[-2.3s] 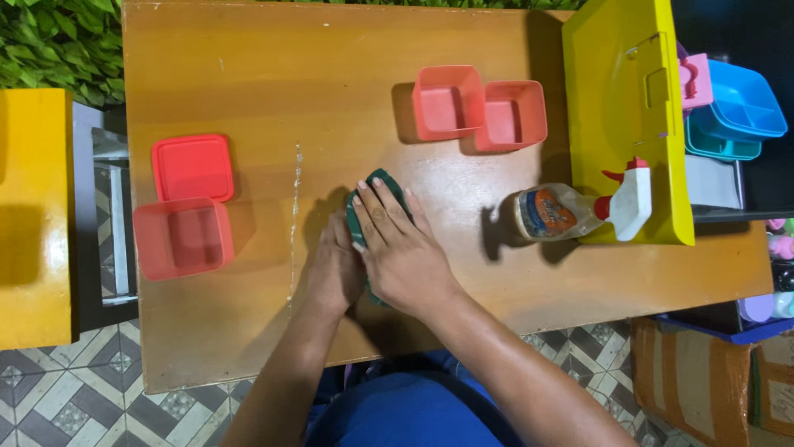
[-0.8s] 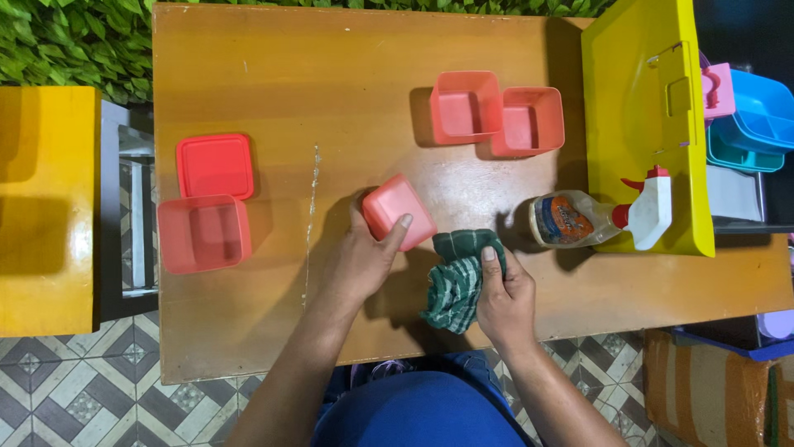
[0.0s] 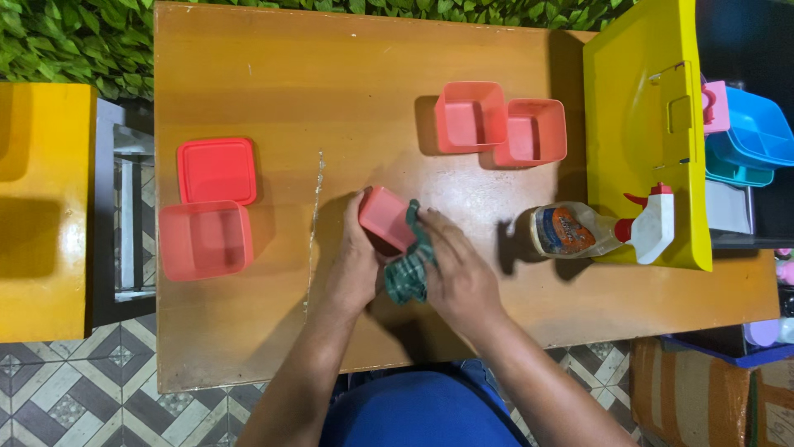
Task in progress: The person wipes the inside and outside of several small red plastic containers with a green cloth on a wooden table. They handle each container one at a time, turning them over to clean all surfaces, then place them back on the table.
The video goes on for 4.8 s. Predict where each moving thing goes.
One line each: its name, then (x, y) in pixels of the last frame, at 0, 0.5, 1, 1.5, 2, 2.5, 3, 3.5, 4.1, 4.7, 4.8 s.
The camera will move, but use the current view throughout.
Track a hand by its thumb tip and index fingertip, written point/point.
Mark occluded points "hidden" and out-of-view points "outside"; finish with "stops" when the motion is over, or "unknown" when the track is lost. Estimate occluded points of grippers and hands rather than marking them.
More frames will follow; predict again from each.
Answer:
small red plastic container: (388, 217) (369, 218) (385, 217) (391, 215) (371, 212) (378, 213) (385, 215) (391, 216) (392, 214) hidden hidden
green checked cloth: (408, 264) (388, 225) (410, 238) (417, 241) (398, 226) (375, 210) (378, 206) (430, 252) (462, 256) (397, 205) (393, 196)
left hand: (409, 249)/(357, 191) (398, 236)/(376, 191) (401, 244)/(373, 192) (408, 244)/(375, 189) (392, 234)/(375, 197) (391, 236)/(383, 206) (399, 240)/(382, 208) (413, 243)/(373, 183) (405, 234)/(348, 183) (383, 220)/(362, 187) (385, 223)/(372, 201)
right hand: (427, 256)/(419, 223) (394, 261)/(382, 218) (414, 279)/(399, 238) (425, 276)/(407, 239) (407, 267)/(388, 226) (379, 249)/(373, 203) (387, 250)/(377, 204) (439, 291)/(428, 253) (490, 233)/(472, 225) (379, 250)/(370, 202) (371, 243)/(360, 196)

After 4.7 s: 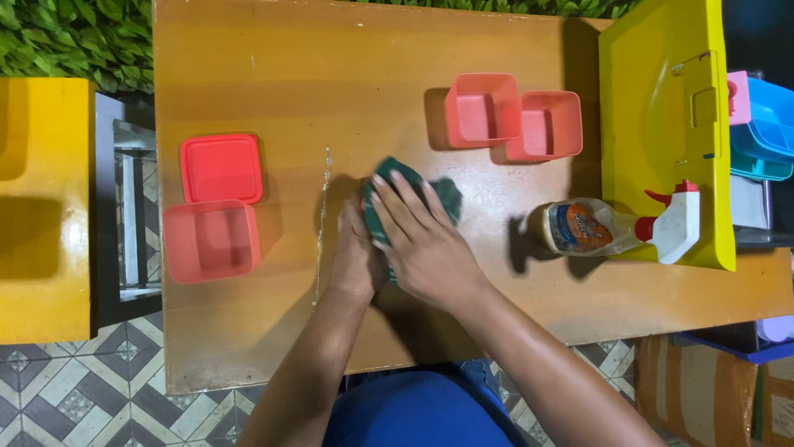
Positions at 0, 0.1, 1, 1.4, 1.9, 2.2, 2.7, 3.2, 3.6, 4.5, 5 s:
small red plastic container: hidden hidden (397, 205) (394, 204) (392, 202) (390, 201) (382, 205) (408, 221) (395, 212) (387, 209) (383, 207)
green checked cloth: (407, 199) (403, 190) (439, 234) (393, 198) (392, 196) (426, 223) (415, 227) (444, 256) (427, 222) (407, 214) (422, 226)
left hand: (391, 214)/(369, 180) (393, 216)/(379, 194) (406, 248)/(375, 182) (383, 225)/(371, 193) (385, 228)/(365, 192) (407, 228)/(395, 189) (399, 228)/(378, 182) (432, 256)/(385, 191) (403, 247)/(374, 192) (391, 239)/(376, 197) (391, 241)/(371, 192)
right hand: (388, 245)/(379, 195) (379, 238)/(368, 189) (426, 275)/(416, 231) (382, 241)/(366, 198) (383, 241)/(369, 200) (413, 257)/(397, 226) (409, 250)/(406, 221) (444, 244)/(446, 227) (412, 234)/(415, 189) (395, 252)/(386, 201) (417, 272)/(397, 221)

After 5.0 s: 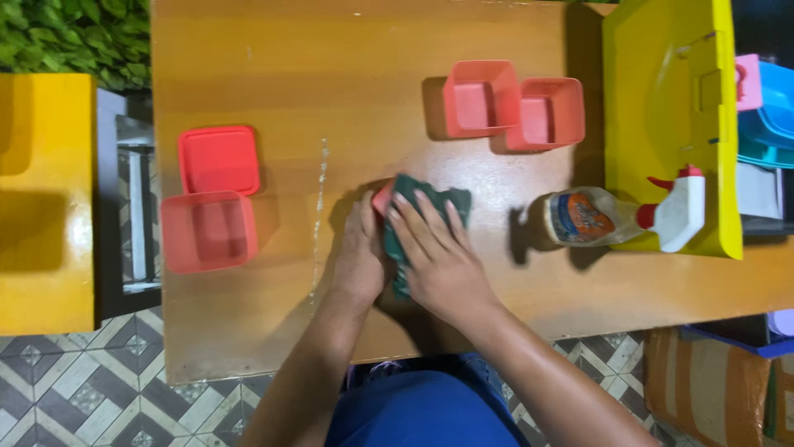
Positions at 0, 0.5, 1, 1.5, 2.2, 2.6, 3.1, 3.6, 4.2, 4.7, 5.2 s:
small red plastic container: (383, 200) (407, 206) (389, 202) (400, 205) (402, 199) (379, 202) (396, 204) (395, 201) (399, 205) (370, 200) (360, 200)
green checked cloth: (422, 217) (445, 239) (425, 221) (432, 225) (429, 219) (418, 207) (437, 225) (438, 223) (443, 248) (413, 207) (409, 197)
left hand: (392, 234)/(371, 184) (409, 240)/(381, 190) (399, 224)/(374, 189) (390, 237)/(374, 188) (398, 230)/(376, 188) (394, 236)/(367, 190) (399, 245)/(372, 191) (393, 236)/(370, 190) (416, 230)/(361, 178) (401, 243)/(357, 177) (396, 222)/(358, 179)
right hand: (417, 265)/(397, 213) (435, 276)/(418, 237) (392, 232)/(399, 207) (403, 249)/(402, 228) (392, 234)/(404, 219) (396, 242)/(392, 189) (430, 266)/(414, 221) (405, 250)/(406, 226) (458, 234)/(456, 203) (380, 243)/(384, 185) (383, 236)/(373, 186)

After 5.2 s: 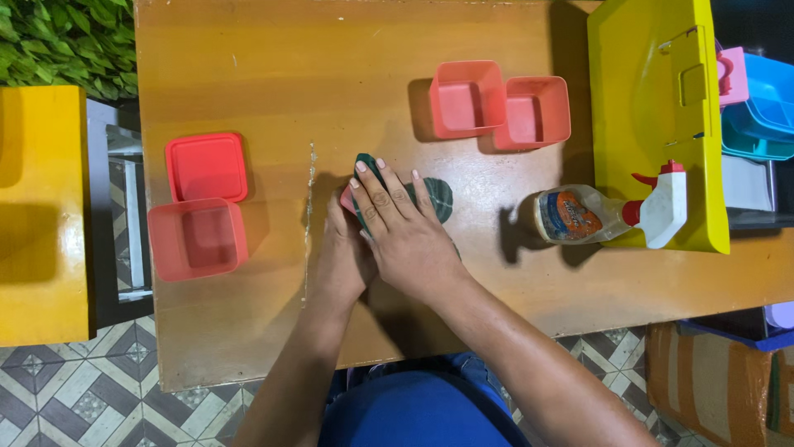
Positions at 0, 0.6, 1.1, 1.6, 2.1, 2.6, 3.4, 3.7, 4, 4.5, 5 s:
small red plastic container: (350, 199) hidden hidden (385, 204) (365, 221) (401, 236) (400, 220) (386, 233) (404, 219) (411, 222) (388, 233)
green checked cloth: (397, 195) (412, 193) (423, 198) (448, 221) (463, 233) (431, 252) (408, 265) (421, 246) (422, 267) (420, 273) (412, 277)
left hand: (386, 220)/(347, 178) (379, 219)/(347, 185) (383, 225)/(376, 186) (405, 234)/(345, 181) (354, 235)/(369, 214) (410, 249)/(402, 213) (391, 213)/(367, 187) (360, 208)/(393, 217) (398, 219)/(381, 190) (401, 221)/(398, 197) (356, 210)/(397, 218)
right hand: (373, 234)/(361, 184) (372, 231)/(353, 192) (362, 228)/(354, 183) (410, 247)/(412, 225) (510, 201)/(499, 194) (446, 204)/(412, 208) (402, 267)/(404, 217) (388, 287)/(394, 234) (416, 244)/(416, 200) (410, 254)/(411, 218) (397, 287)/(407, 219)

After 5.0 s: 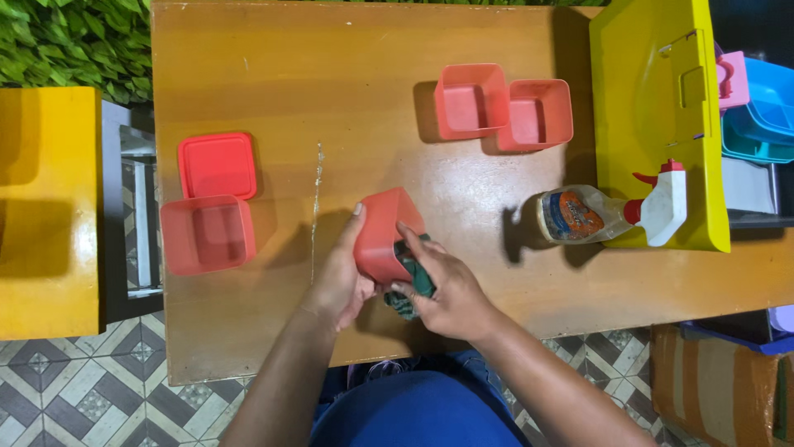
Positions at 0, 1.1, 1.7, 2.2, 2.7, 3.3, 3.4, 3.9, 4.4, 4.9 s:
small red plastic container: (388, 235) (384, 240) (382, 241) (403, 235) (375, 235) (369, 239) (392, 223) (370, 236) (383, 229) (397, 218)
green checked cloth: (412, 278) (402, 292) (467, 258) (477, 249) (421, 240) (390, 212) (370, 246) (394, 228) (400, 256) (348, 231)
left hand: (358, 212)/(398, 221) (356, 211)/(390, 219) (333, 212)/(376, 211) (412, 265)/(386, 194) (386, 275)/(339, 216) (385, 271)/(341, 217) (369, 267)/(344, 212) (383, 272)/(339, 217) (384, 271)/(345, 215) (367, 268)/(343, 218)
right hand: (397, 288)/(407, 221) (386, 294)/(396, 248) (524, 208)/(483, 216) (518, 223)/(511, 203) (423, 237)/(458, 187) (392, 239)/(391, 209) (384, 275)/(375, 242) (399, 252)/(397, 224) (406, 276)/(405, 249) (359, 256)/(347, 231)

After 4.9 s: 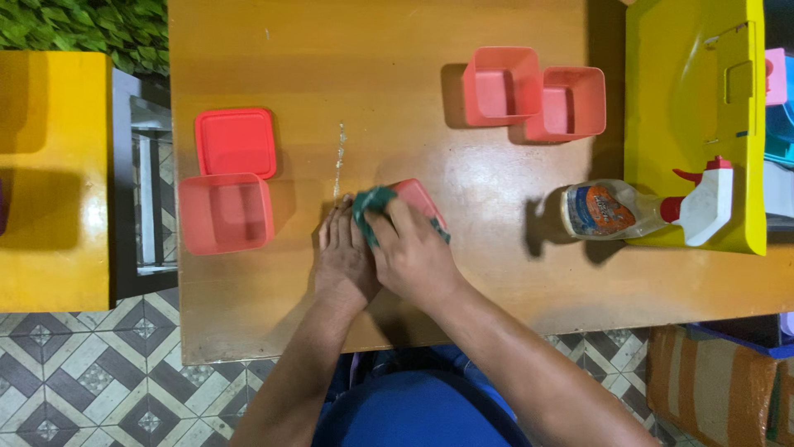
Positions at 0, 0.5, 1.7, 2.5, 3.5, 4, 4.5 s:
small red plastic container: (413, 205) (401, 220) (392, 240) (323, 269) (322, 265) (325, 265) (315, 261)
green checked cloth: (377, 212) (515, 214) (530, 237) stops
left hand: (380, 254)/(359, 202) (407, 252)/(362, 198) (390, 282)/(350, 213) (326, 306)/(281, 272) (322, 301)/(283, 269) (323, 302)/(288, 269) (310, 309)/(264, 262)
right hand: (379, 241)/(368, 214) (517, 214)/(531, 199) (404, 278)/(419, 229) (333, 303)/(346, 229) (340, 300)/(349, 223) (343, 299)/(347, 224) (329, 299)/(330, 215)

